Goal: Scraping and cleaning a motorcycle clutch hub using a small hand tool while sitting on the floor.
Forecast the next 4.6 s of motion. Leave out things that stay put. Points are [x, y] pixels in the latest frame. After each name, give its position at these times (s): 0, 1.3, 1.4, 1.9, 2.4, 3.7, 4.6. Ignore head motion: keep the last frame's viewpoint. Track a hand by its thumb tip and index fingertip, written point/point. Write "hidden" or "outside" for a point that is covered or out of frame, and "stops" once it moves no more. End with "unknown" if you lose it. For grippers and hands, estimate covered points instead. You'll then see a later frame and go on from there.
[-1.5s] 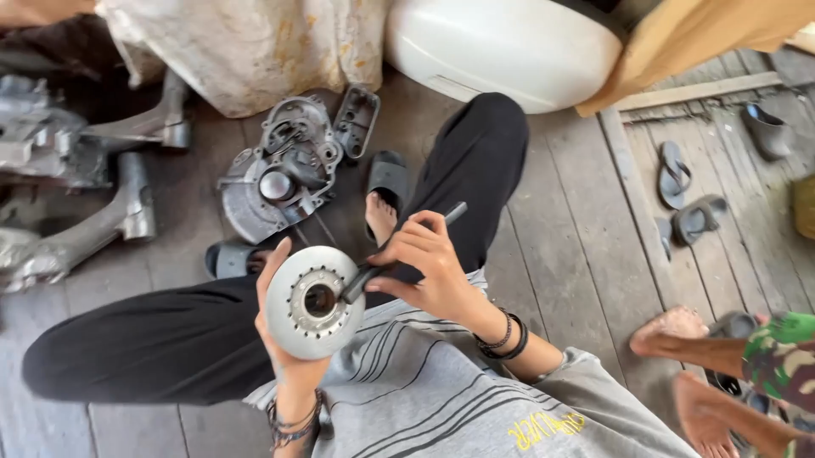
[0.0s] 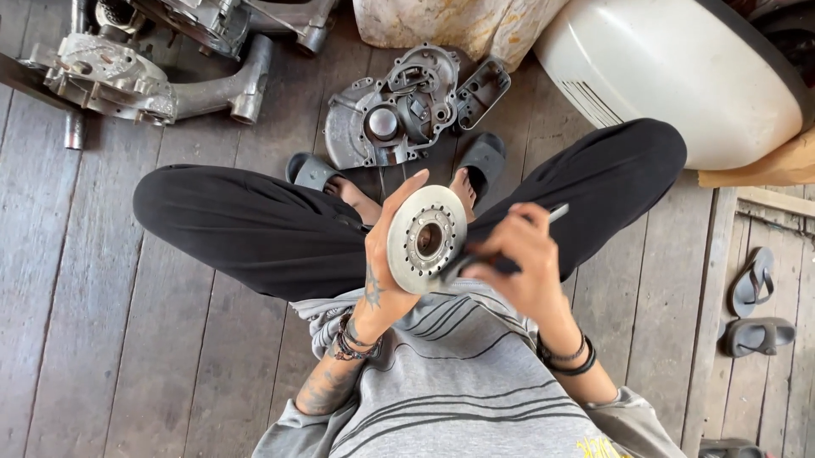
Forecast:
round metal clutch hub with gear: [427, 239] [438, 236] [435, 233] [442, 237] [447, 236] [433, 237] [437, 257]
slim dark scraping tool: [502, 261] [475, 265] [481, 250] [485, 250] [466, 260] [467, 268] [510, 200]
left hand: [471, 265]/[422, 178] [458, 242]/[422, 198] [471, 267]/[421, 196] [480, 287]/[431, 198] [484, 268]/[441, 186] [484, 267]/[430, 172] [462, 264]/[446, 198]
right hand: [455, 288]/[467, 261] [437, 304]/[450, 272] [445, 288]/[460, 258] [448, 288]/[465, 260] [438, 292]/[453, 256] [432, 303]/[454, 268] [459, 233]/[482, 205]

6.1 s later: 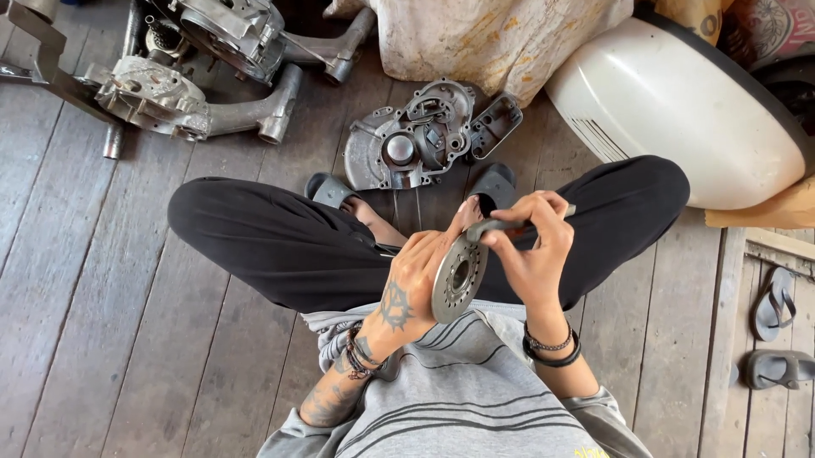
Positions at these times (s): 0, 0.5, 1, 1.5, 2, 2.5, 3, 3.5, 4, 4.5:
round metal clutch hub with gear: [460, 274] [408, 274] [431, 302] [445, 308] [415, 309] [403, 316] [420, 298] [409, 292] stops
slim dark scraping tool: [512, 223] [451, 186] [445, 215] [470, 245] [460, 240] [477, 212] [486, 226] [511, 185] [480, 228] [508, 194]
left hand: [468, 256]/[470, 213] [424, 271]/[404, 199] [445, 316]/[426, 295] [461, 321]/[456, 274] [441, 313]/[428, 243] [429, 325]/[411, 253] [435, 307]/[427, 252] [426, 288]/[419, 235] [445, 291]/[429, 233] [443, 277]/[436, 242]
right hand: [477, 242]/[495, 222] [406, 232]/[415, 196] [433, 268]/[425, 241] [452, 295]/[460, 264] [434, 286]/[441, 252] [453, 258]/[465, 224] [456, 253]/[478, 224] [462, 213]/[500, 194] [459, 281]/[479, 237] [465, 219]/[505, 190]

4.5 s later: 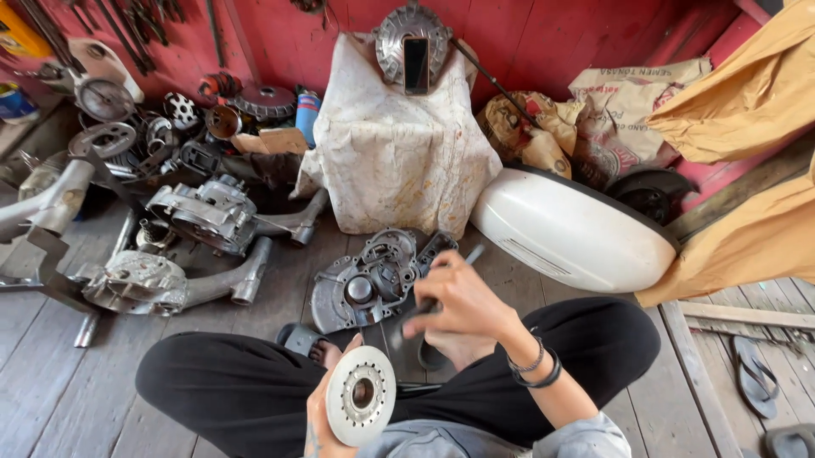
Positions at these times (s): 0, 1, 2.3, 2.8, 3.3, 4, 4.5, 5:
round metal clutch hub with gear: [362, 394] [369, 395] [370, 392] [368, 394] [378, 392] [380, 394] [371, 391] [367, 389]
slim dark scraping tool: [430, 302] [420, 317] [409, 339] [414, 321] [401, 326] [403, 349] [400, 348] [376, 358]
left hand: [387, 380]/[376, 349] [389, 382]/[373, 339] [373, 385]/[361, 351] [367, 393]/[360, 361] [367, 394]/[363, 364] [395, 385]/[383, 345] [388, 380]/[372, 338] [386, 376]/[362, 332]
right hand: [401, 328]/[428, 299] [393, 352]/[416, 320] [386, 368]/[408, 341] [382, 344]/[410, 320] [373, 344]/[410, 330] [384, 374]/[398, 353] [380, 357]/[393, 346] [376, 361]/[388, 352]

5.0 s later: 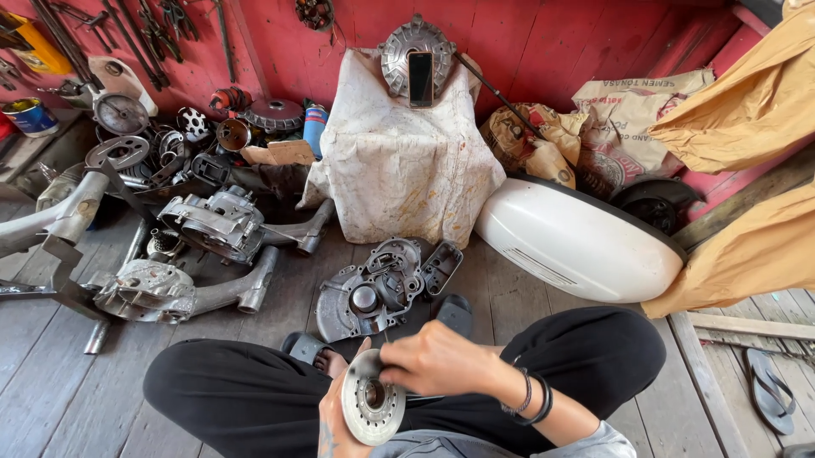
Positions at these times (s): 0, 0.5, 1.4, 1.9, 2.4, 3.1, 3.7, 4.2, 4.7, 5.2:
round metal clutch hub with gear: [373, 397] [371, 395] [378, 396] [363, 368] [362, 218] [358, 193] [339, 178] [352, 180] [364, 199] [364, 198]
slim dark scraping tool: [382, 365] [382, 339] [377, 363] [421, 345] [398, 205] [393, 167] [395, 177] [398, 179] [403, 174] [397, 183]
left hand: [392, 384]/[369, 340] [391, 392]/[364, 348] [397, 387]/[370, 341] [387, 376]/[352, 323] [384, 233]/[356, 189] [339, 191]/[347, 198] [320, 190]/[325, 184] [298, 182]/[346, 176] [324, 190]/[377, 197] [324, 187]/[375, 202]
right hand: [382, 369]/[395, 359] [379, 357]/[403, 349] [374, 385]/[391, 371] [413, 369]/[431, 352] [380, 228]/[367, 198] [389, 166]/[388, 157] [395, 177]/[391, 166] [383, 180]/[385, 178] [385, 188]/[390, 180] [376, 197]/[381, 190]

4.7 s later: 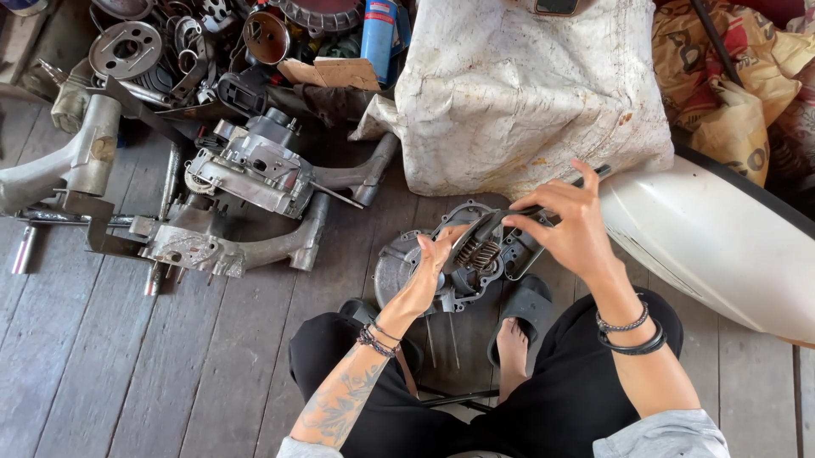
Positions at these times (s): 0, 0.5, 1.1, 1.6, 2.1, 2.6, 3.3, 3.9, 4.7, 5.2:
round metal clutch hub with gear: [472, 246] [472, 245] [447, 229] [448, 230] [452, 235] [454, 238] [470, 241] [469, 237] [467, 238] [458, 235]
slim dark scraping tool: [537, 205] [523, 218] [522, 216] [511, 216] [509, 229] [519, 201] [517, 211] [524, 203] [534, 196] [540, 195]
left hand: [415, 233]/[488, 232] [416, 236]/[482, 236] [416, 207]/[432, 212] [418, 211]/[436, 217] [419, 211]/[432, 215] [422, 231]/[446, 214] [445, 232]/[474, 220] [437, 232]/[465, 217] [438, 234]/[470, 219] [420, 225]/[453, 207]
right hand: [503, 221]/[514, 211] [486, 235]/[497, 224] [496, 211]/[502, 209] [486, 213]/[491, 215] [483, 218]/[488, 220] [497, 205]/[499, 199] [477, 228]/[494, 209] [485, 217]/[502, 199] [487, 214]/[506, 197] [503, 202]/[521, 193]

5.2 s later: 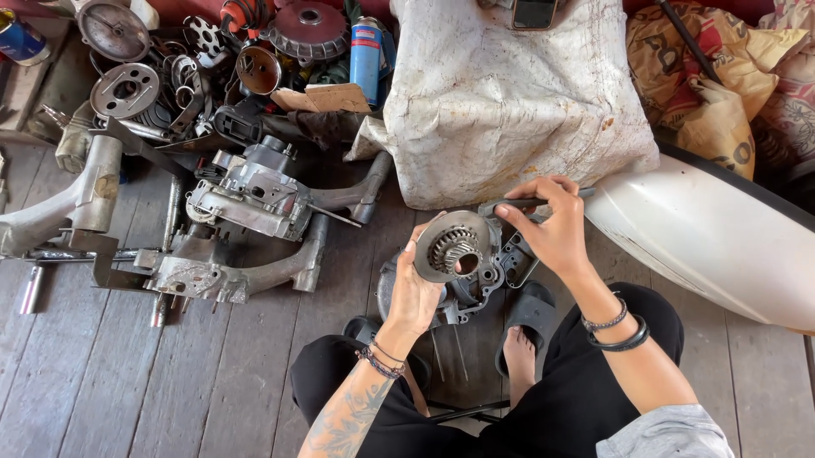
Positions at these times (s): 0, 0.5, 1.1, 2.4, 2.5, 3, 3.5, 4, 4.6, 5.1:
round metal clutch hub with gear: [452, 247] [445, 247] [453, 247] [454, 247] [452, 247] [456, 249] [455, 253] [431, 246] [419, 236] [425, 235]
slim dark scraping tool: [530, 202] [501, 222] [510, 229] [506, 229] [507, 227] [509, 228] [507, 231] [509, 229] [494, 251] [476, 262]
left hand: [414, 239]/[446, 220] [413, 246]/[443, 229] [422, 249]/[439, 246] [421, 245]/[441, 242] [421, 246]/[443, 244] [423, 247]/[443, 245] [428, 251]/[448, 247] [393, 243]/[415, 239] [379, 232]/[396, 218] [365, 242]/[415, 214]
right hand: [495, 211]/[511, 202] [474, 218]/[478, 217] [474, 223]/[480, 222] [474, 226]/[482, 219] [475, 227]/[483, 220] [478, 228]/[488, 220] [474, 236]/[485, 227] [477, 227]/[485, 221] [459, 256]/[473, 248] [443, 269]/[457, 265]

